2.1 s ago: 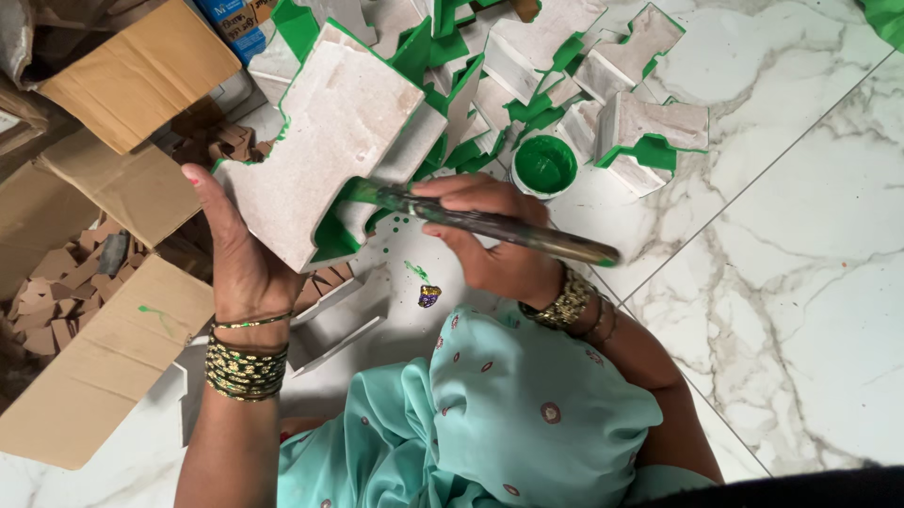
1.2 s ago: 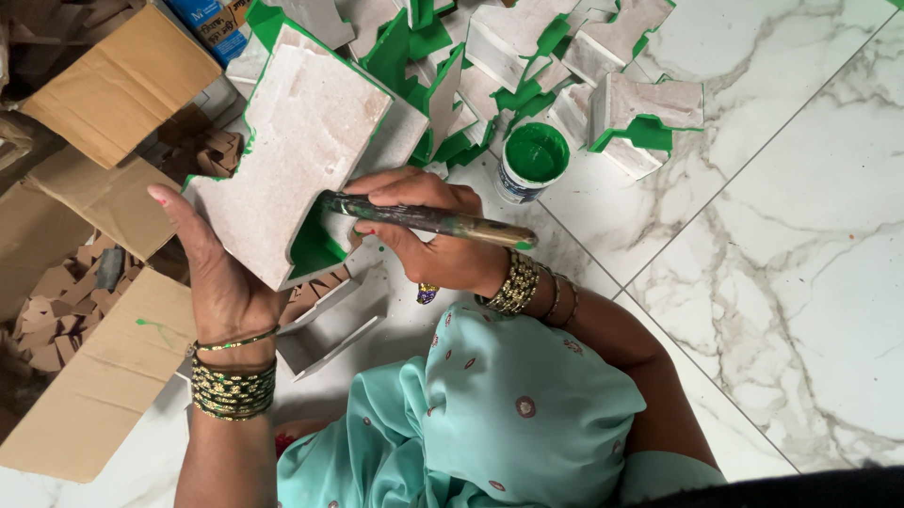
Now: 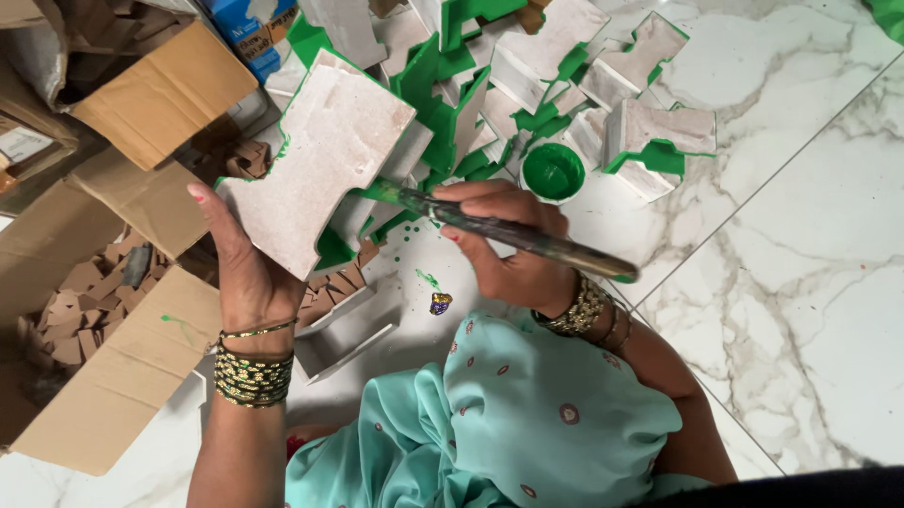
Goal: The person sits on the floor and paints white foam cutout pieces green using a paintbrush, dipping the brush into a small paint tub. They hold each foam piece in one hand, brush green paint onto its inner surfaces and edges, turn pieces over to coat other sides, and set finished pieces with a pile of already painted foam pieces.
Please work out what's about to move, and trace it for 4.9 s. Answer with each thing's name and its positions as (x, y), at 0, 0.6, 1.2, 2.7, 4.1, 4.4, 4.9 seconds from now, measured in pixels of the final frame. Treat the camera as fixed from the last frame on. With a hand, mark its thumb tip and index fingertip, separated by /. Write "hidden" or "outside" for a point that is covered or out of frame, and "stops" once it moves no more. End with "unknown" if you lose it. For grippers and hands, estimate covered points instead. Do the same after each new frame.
white and green U-shaped foam piece: (319, 162) (313, 167) (305, 162) (308, 148) (281, 166) (297, 166) (288, 164)
long paintbrush: (501, 230) (504, 221) (447, 258) (422, 288) (431, 287) (428, 248) (446, 271)
left hand: (191, 192)/(263, 164) (188, 199)/(256, 173) (178, 194)/(236, 176) (185, 170)/(251, 156) (164, 184)/(221, 178) (176, 183)/(232, 178) (172, 179)/(228, 174)
right hand: (448, 230)/(470, 203) (445, 215)/(473, 190) (406, 262)/(426, 241) (407, 293)/(407, 275) (405, 287)/(415, 273) (391, 241)/(403, 221) (421, 265)/(431, 247)

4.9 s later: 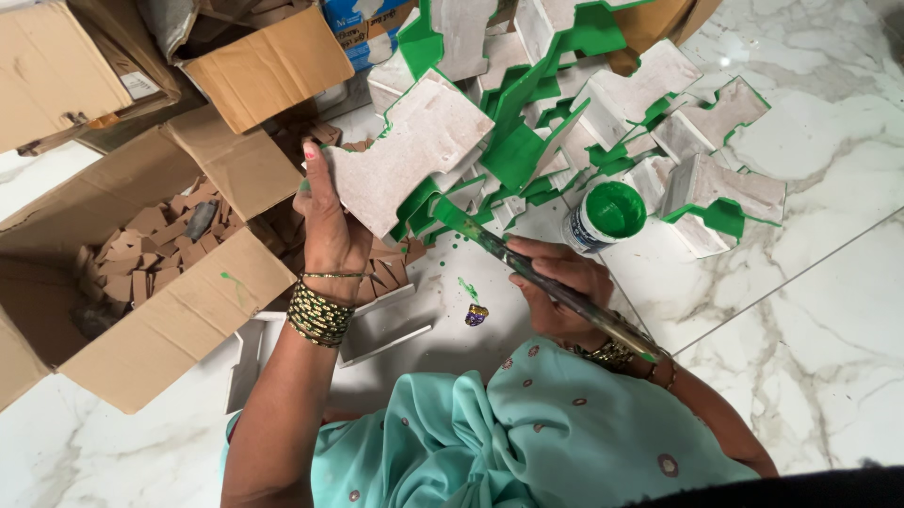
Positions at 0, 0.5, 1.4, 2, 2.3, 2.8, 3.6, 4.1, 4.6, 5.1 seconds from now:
white and green U-shaped foam piece: (405, 154) (399, 153) (402, 161) (403, 164) (405, 163) (385, 164) (366, 175) (457, 195) (436, 204) (407, 229)
long paintbrush: (545, 284) (533, 274) (545, 267) (545, 267) (551, 269) (572, 279) (692, 241) (774, 278) (801, 217) (707, 262)
left hand: (307, 147)/(347, 153) (299, 148)/(338, 150) (302, 155)/(333, 159) (305, 157)/(328, 165) (306, 155)/(336, 163) (276, 155)/(314, 160) (290, 208)/(363, 188) (375, 192)/(429, 194) (349, 206)/(405, 203) (304, 222)/(365, 212)
right hand: (516, 273)/(541, 258) (506, 271)/(532, 256) (519, 262)/(541, 246) (521, 262)/(541, 246) (528, 263)/(551, 247) (540, 273)/(568, 256) (709, 251)/(720, 244) (822, 300)/(805, 299) (873, 247)/(847, 253) (783, 284)/(763, 269)

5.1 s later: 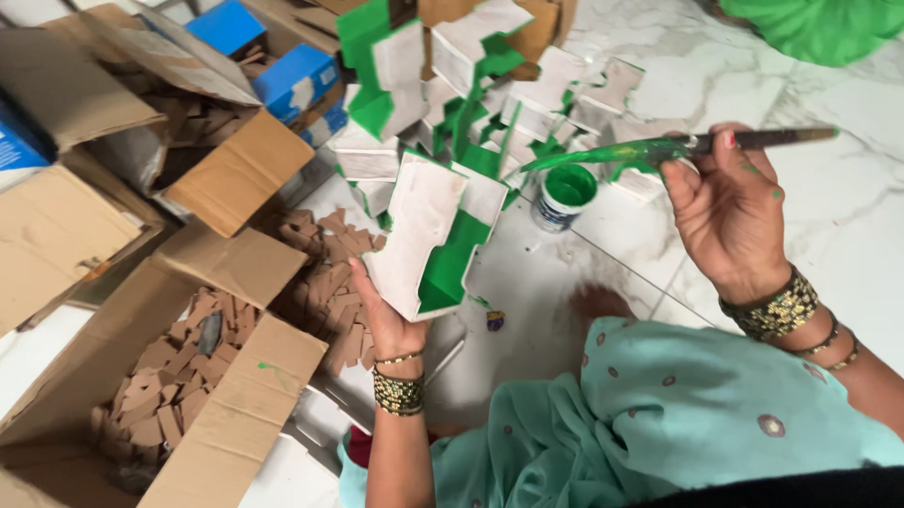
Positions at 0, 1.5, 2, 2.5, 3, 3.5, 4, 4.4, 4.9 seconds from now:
white and green U-shaped foam piece: (435, 237) (475, 271) (508, 265) (505, 269) (506, 265) (507, 268) (506, 268) (503, 270) (484, 273)
long paintbrush: (678, 147) (644, 129) (649, 149) (651, 176) (673, 177) (691, 172) (697, 164) (686, 160) (697, 104)
left hand: (350, 262)/(394, 238) (408, 291)/(336, 267) (460, 302)/(361, 272) (461, 307)/(360, 277) (460, 307)/(359, 277) (456, 315)/(359, 279) (454, 311)/(359, 278) (449, 317)/(357, 280) (432, 318)/(338, 287)
right hand: (733, 136)/(716, 134) (644, 139)/(670, 111) (641, 162)/(668, 126) (627, 197)/(658, 159) (638, 197)/(676, 161) (651, 194)/(691, 157) (656, 183)/(695, 150) (645, 182)/(681, 148) (707, 118)/(734, 100)

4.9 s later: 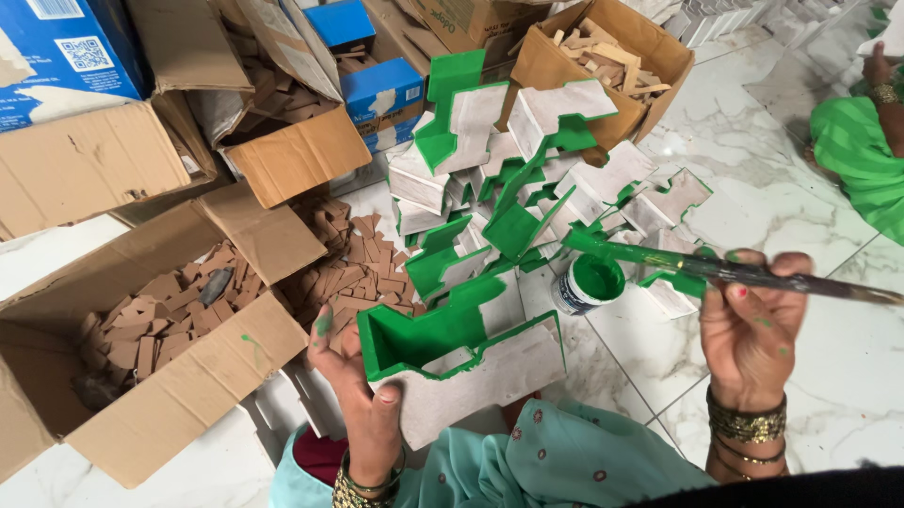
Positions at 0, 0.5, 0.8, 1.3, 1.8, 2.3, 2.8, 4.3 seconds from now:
white and green U-shaped foam piece: (462, 356) (465, 351) (469, 353) (476, 352) (475, 350) (478, 356) (477, 357) (459, 276)
long paintbrush: (732, 271) (698, 305) (713, 313) (693, 322) (701, 317) (703, 314) (676, 324) (649, 259)
left hand: (391, 387)/(327, 312) (400, 382)/(333, 311) (405, 385)/(337, 312) (414, 386)/(340, 310) (412, 384)/(339, 309) (419, 395)/(346, 311) (416, 391)/(350, 310) (384, 234)/(414, 233)
right hand: (736, 289)/(770, 281) (686, 312)/(736, 299) (690, 324)/(743, 308) (659, 327)/(700, 318) (664, 324)/(712, 313) (682, 326)/(732, 314) (644, 336)/(683, 324) (611, 276)/(635, 252)

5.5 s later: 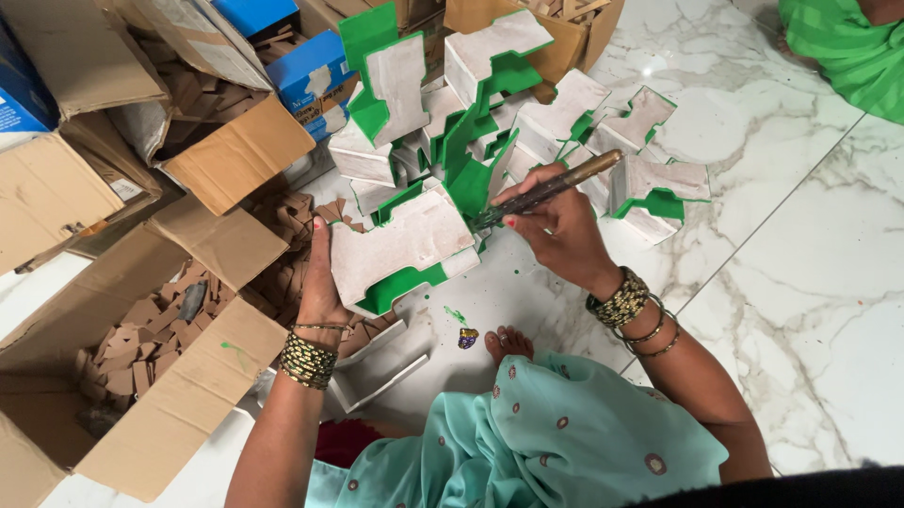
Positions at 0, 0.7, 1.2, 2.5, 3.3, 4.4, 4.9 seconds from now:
white and green U-shaped foam piece: (403, 248) (401, 249) (403, 248) (400, 249) (399, 249) (389, 248) (378, 256)
long paintbrush: (544, 192) (563, 194) (549, 201) (548, 224) (544, 221) (537, 237) (570, 217)
left hand: (317, 216)/(355, 224) (316, 220)/(355, 222) (318, 218)/(357, 222) (316, 222)/(354, 224) (313, 220)/(354, 230) (304, 225)/(344, 228) (291, 232)/(334, 231)
right hand: (510, 219)/(523, 193) (540, 216)/(555, 188) (522, 228)/(534, 198) (529, 242)/(538, 217) (527, 238)/(536, 214) (511, 252)/(530, 227) (542, 228)/(561, 208)

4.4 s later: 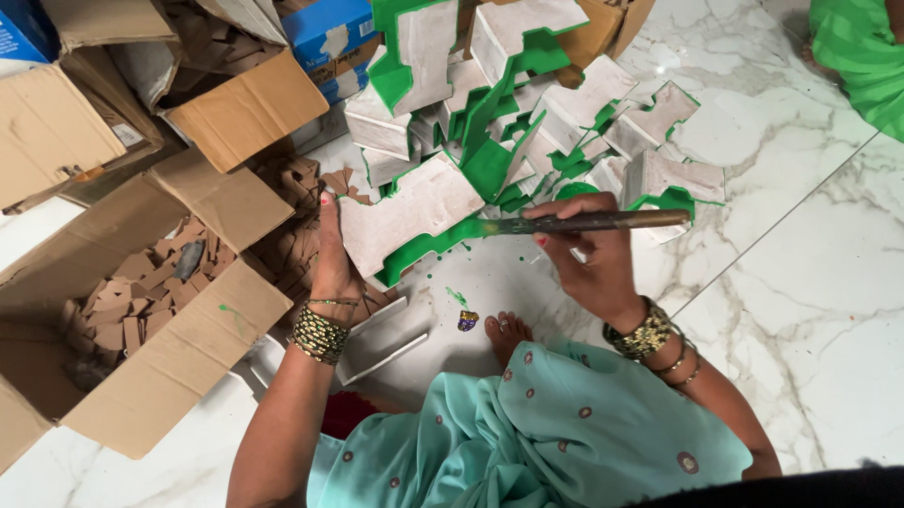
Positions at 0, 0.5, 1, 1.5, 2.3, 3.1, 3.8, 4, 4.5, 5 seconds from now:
white and green U-shaped foam piece: (410, 222) (399, 229) (391, 266) (399, 328) (439, 276) (425, 286) (462, 285) (465, 284) (476, 266) (467, 266)
long paintbrush: (572, 223) (607, 206) (659, 231) (741, 277) (630, 194) (640, 202) (661, 216) (670, 213) stops
left hand: (325, 190)/(364, 197) (311, 195)/(354, 199) (288, 250)/(341, 242) (287, 338)/(345, 305) (361, 280)/(395, 270) (358, 310)/(400, 282) (403, 319)/(443, 286) (399, 314)/(441, 282) (420, 296)/(464, 266) (413, 297)/(455, 268)
right hand: (542, 237)/(567, 213) (575, 215)/(599, 196) (606, 234)/(648, 222) (655, 298)/(717, 277) (620, 193)/(622, 177) (631, 211)/(636, 195) (646, 219)/(656, 201) (656, 215)/(666, 198) (655, 222)/(667, 205) (642, 217)/(660, 204)

